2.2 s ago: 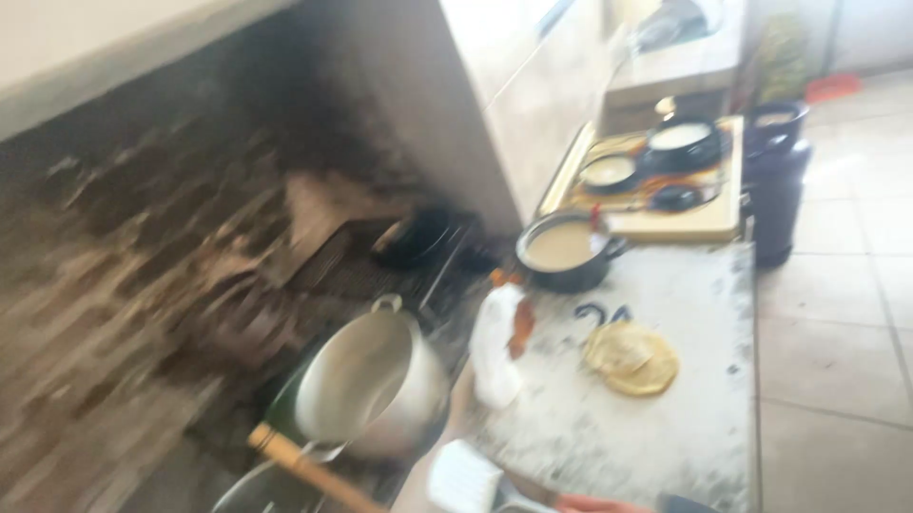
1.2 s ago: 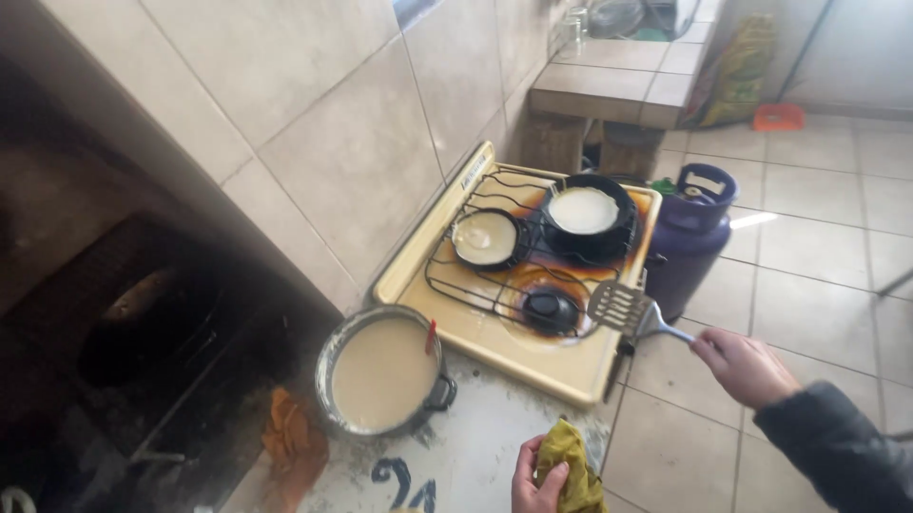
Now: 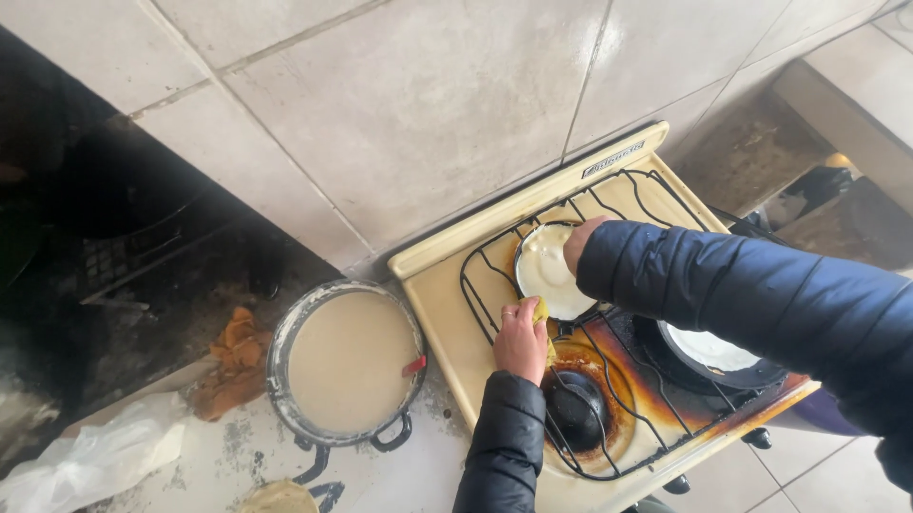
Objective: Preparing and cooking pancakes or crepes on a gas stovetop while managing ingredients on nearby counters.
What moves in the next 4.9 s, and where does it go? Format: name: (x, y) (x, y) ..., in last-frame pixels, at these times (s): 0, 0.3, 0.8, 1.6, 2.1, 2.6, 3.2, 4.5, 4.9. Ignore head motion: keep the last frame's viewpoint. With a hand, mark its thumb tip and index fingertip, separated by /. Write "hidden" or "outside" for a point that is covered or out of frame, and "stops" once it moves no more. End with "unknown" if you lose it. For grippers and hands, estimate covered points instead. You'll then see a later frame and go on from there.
slotted metal spatula: (612, 344) (602, 303) (609, 304) (612, 241) (600, 230) (572, 209) (543, 200) (580, 216) (612, 266)
right hand: (590, 268)/(596, 265) (610, 274)/(613, 270) (636, 300)/(645, 304) (629, 275)/(636, 270) (630, 266)/(629, 252) (631, 225)/(616, 209) (589, 190)/(577, 183) (618, 228)/(624, 217) (620, 247)/(630, 246)

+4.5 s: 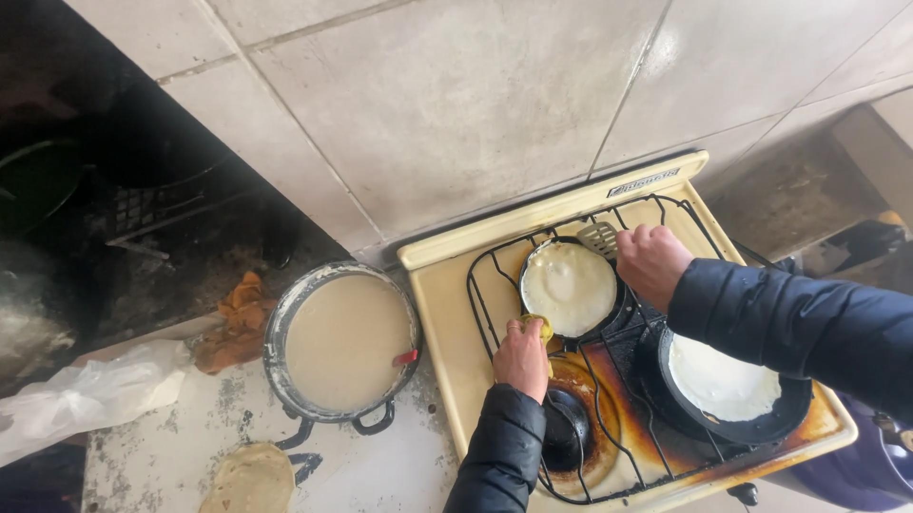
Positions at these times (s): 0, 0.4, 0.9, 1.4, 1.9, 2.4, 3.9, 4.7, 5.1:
slotted metal spatula: (602, 242) (625, 300) (639, 306) (618, 310) (608, 313) (613, 312) (689, 291) (580, 403) (433, 449)
yellow-green cloth: (542, 332) (542, 330) (543, 335) (542, 332) (544, 331) (534, 345) (561, 303) (551, 497) outside
left hand: (542, 340)/(541, 323) (543, 341)/(542, 322) (545, 343)/(542, 323) (544, 342)/(541, 321) (542, 344)/(542, 322) (534, 359)/(533, 335) (566, 329)/(567, 305) (534, 476)/(537, 472) outside/(423, 488)
right hand: (639, 262)/(649, 252) (638, 281)/(649, 282) (678, 307)/(673, 307) (656, 319)/(646, 334) (627, 318)/(613, 327) (634, 316)/(618, 327) (733, 356)/(719, 350) (641, 446)/(632, 442) (488, 495)/(484, 474)

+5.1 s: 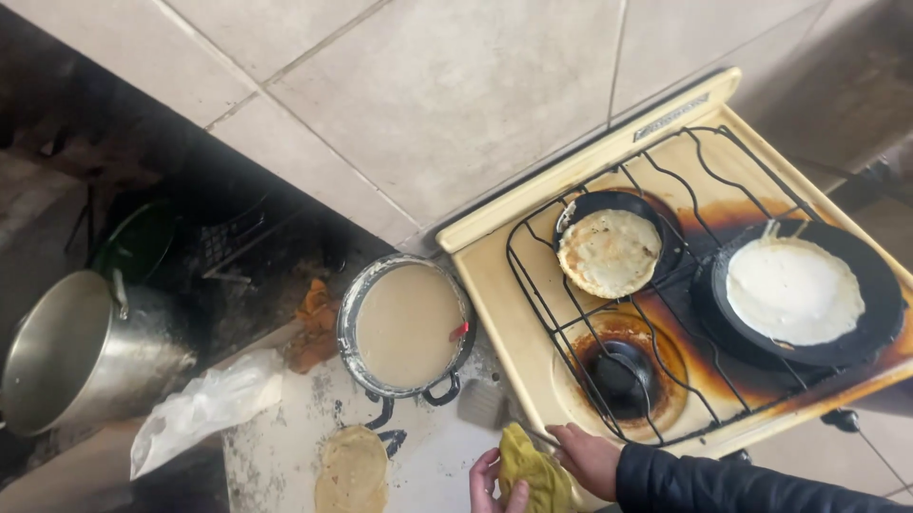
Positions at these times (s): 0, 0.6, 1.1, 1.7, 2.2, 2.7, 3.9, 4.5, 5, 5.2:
slotted metal spatula: (504, 415) (470, 435) stops
yellow-green cloth: (532, 472) (630, 432) (636, 328) (623, 319) (625, 314) (638, 312) (651, 347) (630, 337) (633, 336) (625, 325)
small black frying pan: (613, 244) (613, 244) (613, 244) (611, 240) (614, 235) (624, 236) (623, 257) (626, 261) (620, 266) (618, 258)
left hand: (522, 477)/(500, 450) (600, 418)/(577, 401) (616, 334)/(595, 313) (620, 308)/(599, 299) (617, 300)/(599, 306) (643, 308)/(619, 309) (665, 362)/(646, 362) (641, 353)/(631, 340) (642, 346)/(632, 327) (633, 335)/(620, 320)
right hand: (561, 449)/(555, 431) (675, 407)/(665, 411) (690, 321)/(672, 311) (647, 315)/(640, 296) (633, 301)/(632, 290) (653, 291)/(651, 289) (666, 345)/(675, 344) (632, 329)/(634, 313) (639, 327)/(638, 317) (629, 310)/(629, 299)

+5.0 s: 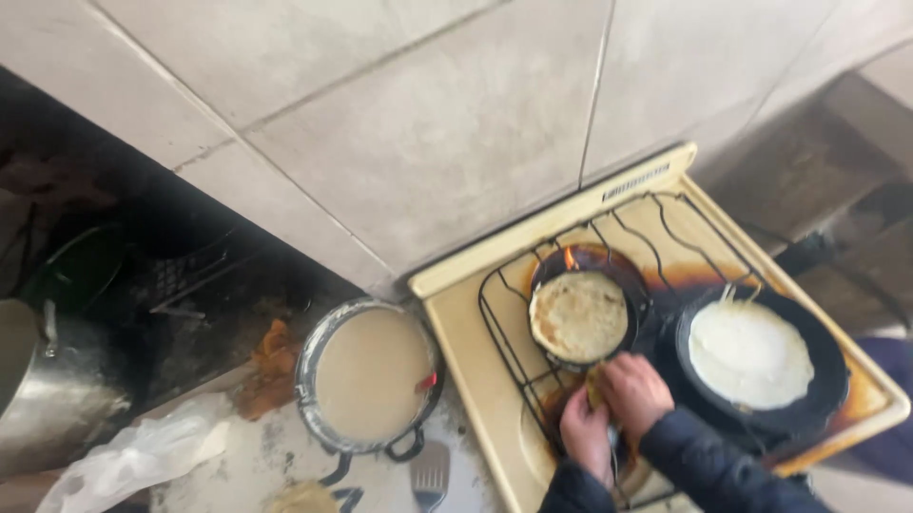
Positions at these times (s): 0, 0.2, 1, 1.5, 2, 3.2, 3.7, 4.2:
slotted metal spatula: (429, 484) (429, 484) (429, 484) (429, 484) (429, 484) (428, 488) (703, 421) (827, 317)
yellow-green cloth: (595, 383) (587, 372) (612, 328) (601, 424) outside hidden hidden (680, 443)
small black frying pan: (583, 313) (582, 307) (582, 285) stops
small crepe: (579, 315) (576, 306) (579, 282) stops
left hand: (604, 394)/(594, 373) (595, 382)/(583, 366) (615, 340)/(605, 331) (592, 419)/(580, 401) outside/(458, 508) unknown
right hand: (601, 375)/(600, 365) (592, 359)/(591, 348) (617, 320)/(627, 319) (604, 412)/(606, 397) (557, 471)/(511, 470) outside (741, 485)/(730, 460) (861, 360)/(867, 357)

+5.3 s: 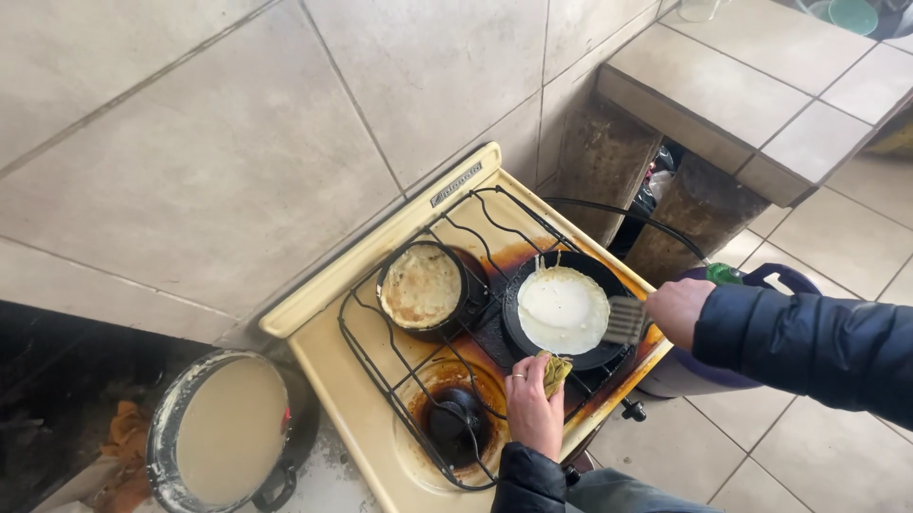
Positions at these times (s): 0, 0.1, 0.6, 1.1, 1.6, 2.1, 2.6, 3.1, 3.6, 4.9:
slotted metal spatula: (631, 321) (629, 330) (608, 327) (586, 322) (620, 290) (617, 278) (620, 317) (580, 321) (461, 448) (447, 421)
yellow-green cloth: (553, 373) (553, 374) (551, 374) (552, 376) (554, 376) (567, 405) (565, 431) (523, 472) outside outside
large pale crepe: (562, 309) (562, 309) (562, 310) (550, 307) (576, 266) (570, 311) (570, 311) (570, 311) (570, 311) hidden
left hand: (562, 383)/(547, 356) (562, 383)/(547, 357) (562, 386)/(546, 359) (561, 388)/(547, 360) (562, 391)/(549, 361) (573, 425)/(560, 387) (550, 417)/(541, 403) (492, 460)/(494, 448) outside outside
right hand: (671, 322)/(671, 322) (677, 324)/(668, 325) (634, 336)/(633, 336) (608, 332)/(603, 332) (641, 314)/(631, 304) (665, 323)/(649, 301) (682, 352)/(669, 357) (618, 359)/(615, 366) (495, 486)/(502, 468) outside

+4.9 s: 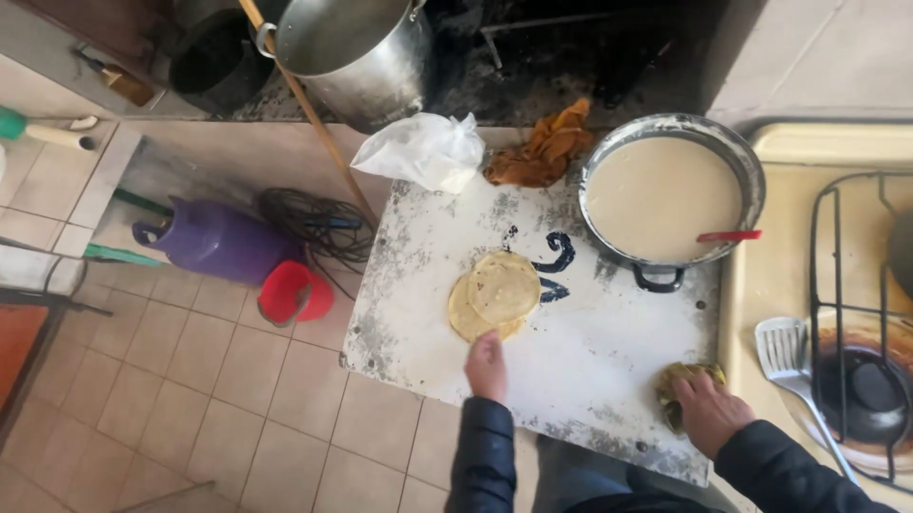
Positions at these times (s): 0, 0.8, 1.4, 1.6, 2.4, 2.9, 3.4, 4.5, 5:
thin cooked crepe: (504, 286) (496, 271) (489, 307) (493, 310) (496, 294) (494, 292) (502, 290) stops
left hand: (498, 337)/(497, 332) (490, 277)/(483, 261) (463, 307)/(454, 288) (464, 298)/(460, 288) (479, 298)/(484, 292) (478, 296)/(481, 290) (489, 296)/(497, 282) (485, 299)/(486, 294) (486, 299)/(489, 285)
right hand: (681, 401)/(669, 373) (502, 294)/(499, 278) (510, 309)/(518, 297) (510, 304)/(522, 293) (513, 294)/(518, 285) (511, 294)/(522, 284) (500, 298)/(506, 289) (509, 287)/(513, 283) (506, 279)/(508, 270)

